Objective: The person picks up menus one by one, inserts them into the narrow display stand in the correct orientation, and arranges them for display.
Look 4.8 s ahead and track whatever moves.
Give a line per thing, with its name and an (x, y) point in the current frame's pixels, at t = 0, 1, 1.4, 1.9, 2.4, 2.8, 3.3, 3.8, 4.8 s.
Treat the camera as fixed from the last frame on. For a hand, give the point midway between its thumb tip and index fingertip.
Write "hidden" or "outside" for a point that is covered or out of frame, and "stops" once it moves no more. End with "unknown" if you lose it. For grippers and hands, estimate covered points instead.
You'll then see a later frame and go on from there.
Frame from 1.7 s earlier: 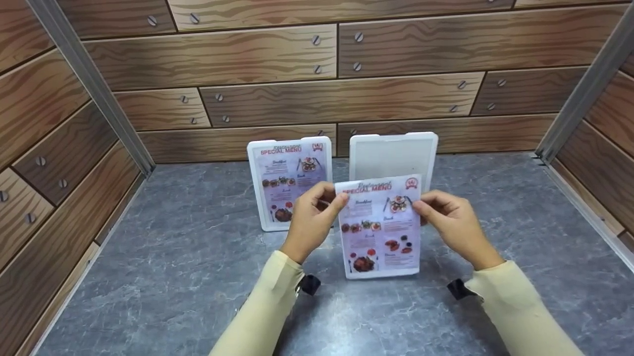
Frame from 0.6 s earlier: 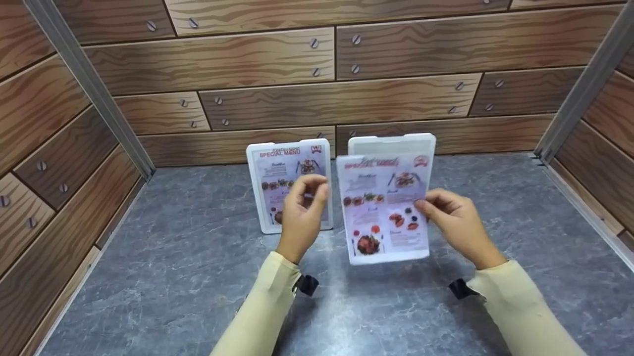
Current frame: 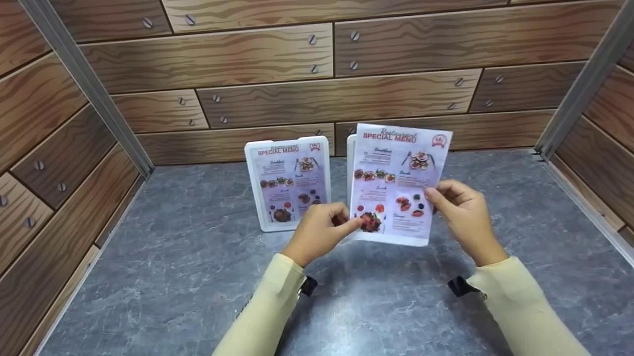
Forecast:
lavender printed menu sheet: (397, 186) (386, 202) (382, 198) (402, 183) (400, 181) (401, 182) (401, 179) (400, 169) (405, 83)
left hand: (365, 230) (362, 221) (356, 210) (365, 229) (362, 228) (364, 235) (362, 228) (365, 213) (369, 138)
right hand: (432, 195) (422, 204) (420, 208) (434, 193) (432, 193) (435, 189) (435, 190) (435, 177) (444, 82)

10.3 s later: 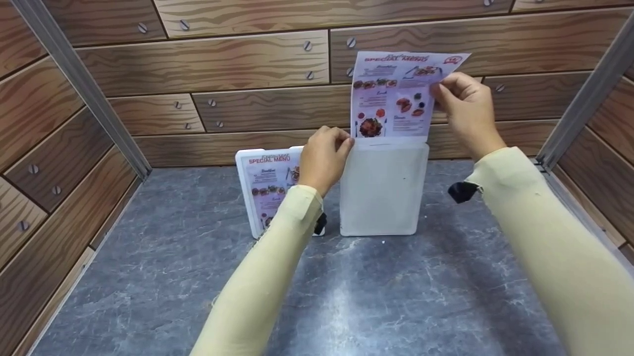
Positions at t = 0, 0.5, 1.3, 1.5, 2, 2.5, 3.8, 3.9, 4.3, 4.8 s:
lavender printed menu sheet: (398, 92) (396, 94) (391, 111) (392, 114) (390, 117) (389, 125) (383, 141) (383, 143) (390, 146) (386, 153)
right hand: (435, 95) (432, 101) (424, 120) (424, 126) (423, 122) (421, 131) (423, 141) (423, 144) (426, 133) (426, 134)

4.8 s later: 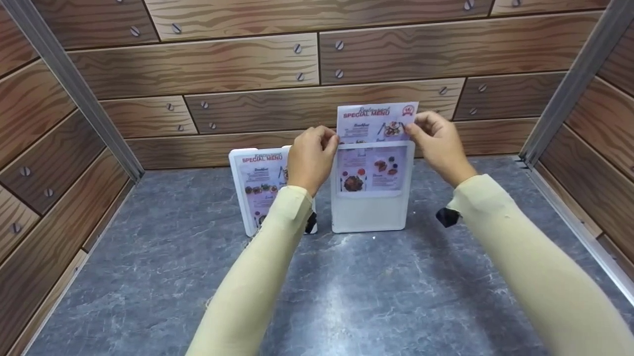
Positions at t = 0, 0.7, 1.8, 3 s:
lavender printed menu sheet: (374, 150) (372, 156) (372, 166) (371, 175)

